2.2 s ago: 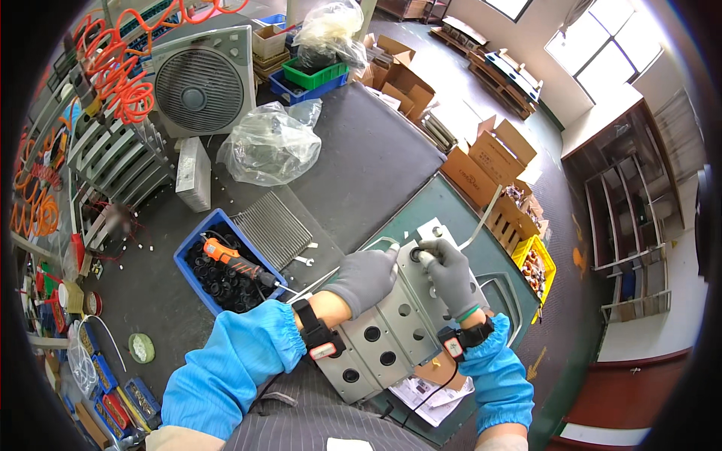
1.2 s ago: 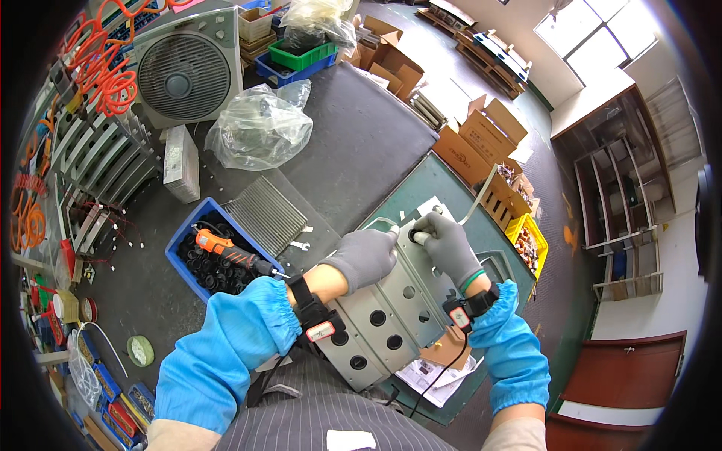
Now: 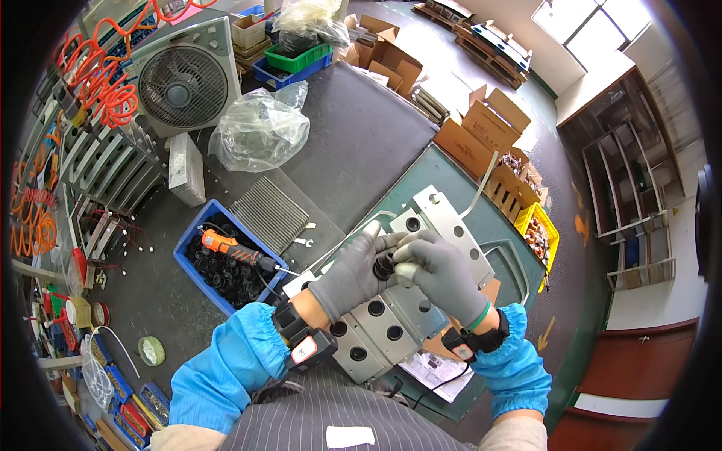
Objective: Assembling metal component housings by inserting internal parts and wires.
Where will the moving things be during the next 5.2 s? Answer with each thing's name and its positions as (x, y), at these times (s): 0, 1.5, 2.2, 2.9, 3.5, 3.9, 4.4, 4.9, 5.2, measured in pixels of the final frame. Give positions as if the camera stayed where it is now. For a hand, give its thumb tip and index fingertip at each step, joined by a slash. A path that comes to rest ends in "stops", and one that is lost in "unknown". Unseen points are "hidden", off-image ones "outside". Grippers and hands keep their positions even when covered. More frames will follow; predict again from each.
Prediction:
black rubber grommet: (385, 266) (407, 282) stops
black rubber grommet: hidden hidden (386, 291) (424, 305) stops
black rubber grommet: hidden hidden hidden hidden hidden hidden hidden (421, 268) (437, 255)
left hand: (373, 221)/(411, 237) (375, 247)/(370, 227) (379, 246)/(415, 257) (380, 260)/(390, 260) (381, 258)/(388, 257) (379, 258)/(386, 258) (382, 255)/(390, 260) (411, 255)/(426, 261) (411, 275)/(416, 248)
right hand: (401, 270)/(397, 258) (410, 282)/(417, 271) (393, 294)/(389, 276) (432, 305)/(431, 296) (425, 309)/(428, 298) (425, 312)/(432, 300) (433, 306)/(437, 292) (435, 274)/(432, 259) (444, 260)/(445, 247)

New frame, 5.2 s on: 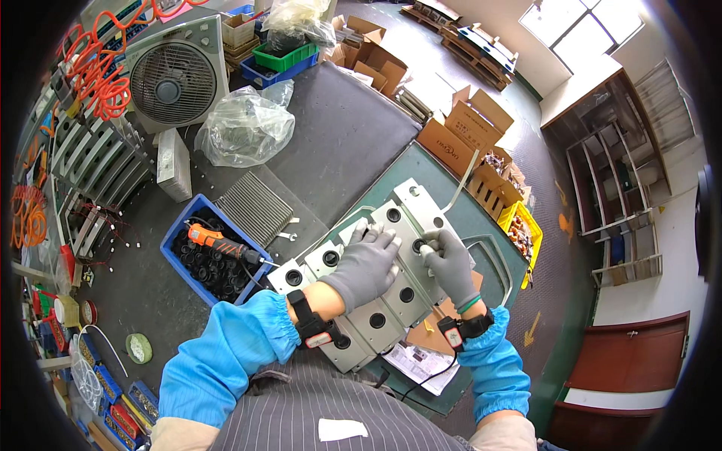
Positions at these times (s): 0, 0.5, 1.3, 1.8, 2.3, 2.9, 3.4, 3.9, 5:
black rubber grommet: hidden hidden hidden hidden hidden hidden hidden (337, 283) (432, 271)
left hand: (394, 264)/(398, 238) (394, 267)/(395, 241) (394, 267)/(397, 242) (198, 251)/(184, 235) (209, 249)/(190, 236) (199, 248)/(194, 250) (193, 243)/(198, 243) (348, 308)/(355, 297) (400, 272)/(402, 250)
right hand: (426, 250)/(427, 238) (424, 253)/(426, 244) (424, 248)/(427, 242) (431, 238)/(428, 228) (443, 280)/(441, 270) (433, 283)/(431, 271) (366, 290)/(365, 280) (349, 289)/(346, 267) (429, 280)/(435, 266)

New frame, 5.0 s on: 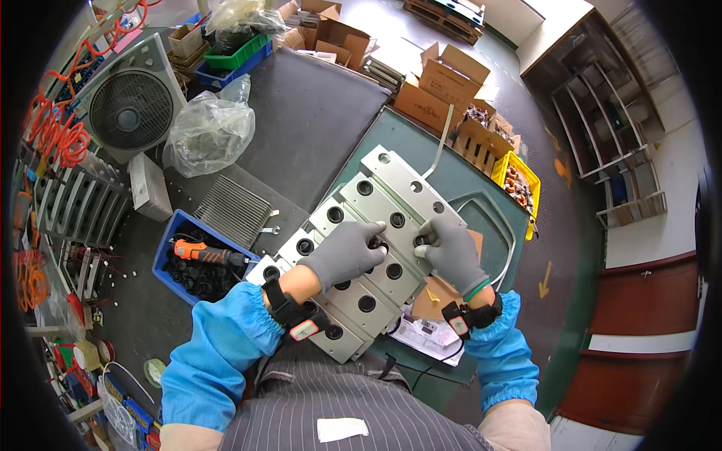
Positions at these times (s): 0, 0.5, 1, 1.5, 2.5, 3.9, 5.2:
black rubber grommet: hidden hidden hidden hidden hidden (396, 219) (419, 188)
left hand: (383, 249)/(383, 224) (383, 251)/(383, 228) (384, 249)/(384, 225) (386, 248)/(384, 230) (399, 224)/(404, 199) (403, 227)/(407, 210) (389, 210)/(395, 194)
right hand: (419, 251)/(424, 235) (421, 253)/(424, 238) (423, 245)/(428, 239) (431, 242)/(437, 215) (434, 219)/(441, 202) (443, 206)/(444, 194) (419, 191)/(421, 182)

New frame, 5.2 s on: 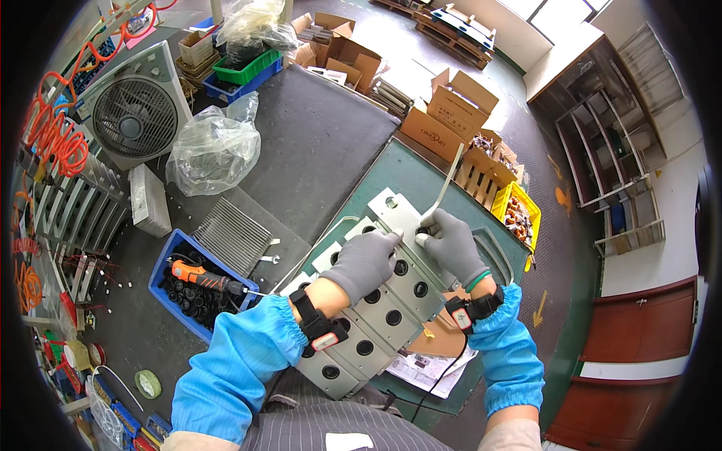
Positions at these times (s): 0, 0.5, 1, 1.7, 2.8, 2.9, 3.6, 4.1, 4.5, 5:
black rubber grommet: hidden hidden (371, 254) (394, 204) (412, 198) (406, 201) (386, 209) stops
left hand: (390, 253)/(397, 237) (390, 254)/(396, 236) (379, 239)/(387, 232) (380, 248)/(384, 222) (396, 241)/(394, 234) (392, 244)/(390, 237) (138, 304)/(149, 299) (99, 424)/(103, 423) outside outside
right hand: (422, 234)/(424, 225) (421, 232)/(425, 227) (418, 237)/(417, 219) (390, 211)/(397, 195) (410, 199)/(414, 193) (402, 200)/(408, 194) (404, 392)/(392, 379) (450, 408)/(444, 409) (407, 425)/(403, 414) (398, 415)/(394, 405)

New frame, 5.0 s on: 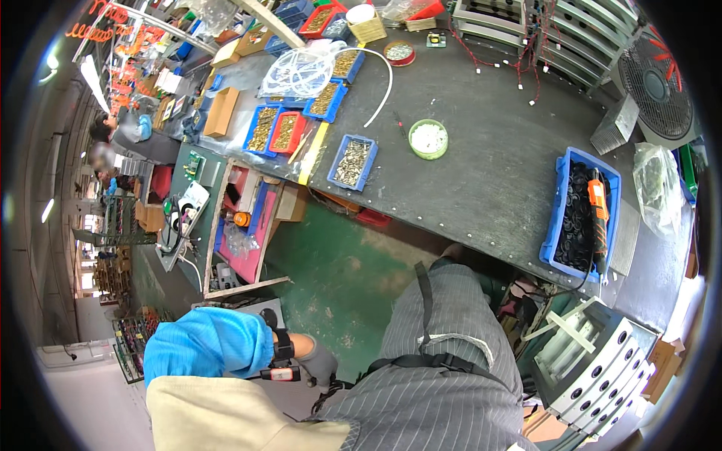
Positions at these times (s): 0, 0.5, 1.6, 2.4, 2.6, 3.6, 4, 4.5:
grey three-hole metal housing: (590, 368) (590, 368) (590, 368) (590, 368) (590, 368) (590, 368) (588, 362) (577, 359)
left hand: (325, 391)/(320, 388) (335, 381)/(334, 381) (324, 366)/(332, 363) outside/(309, 0) outside (582, 345)/(574, 352) (574, 348)/(562, 354) (569, 342)/(559, 351)
right hand: (531, 448)/(527, 437) (545, 424)/(539, 414) (546, 402)/(541, 394) (512, 427)/(511, 420) (519, 441)/(518, 438) (584, 398)/(596, 383) (583, 391)/(599, 375) (570, 391)/(585, 374)

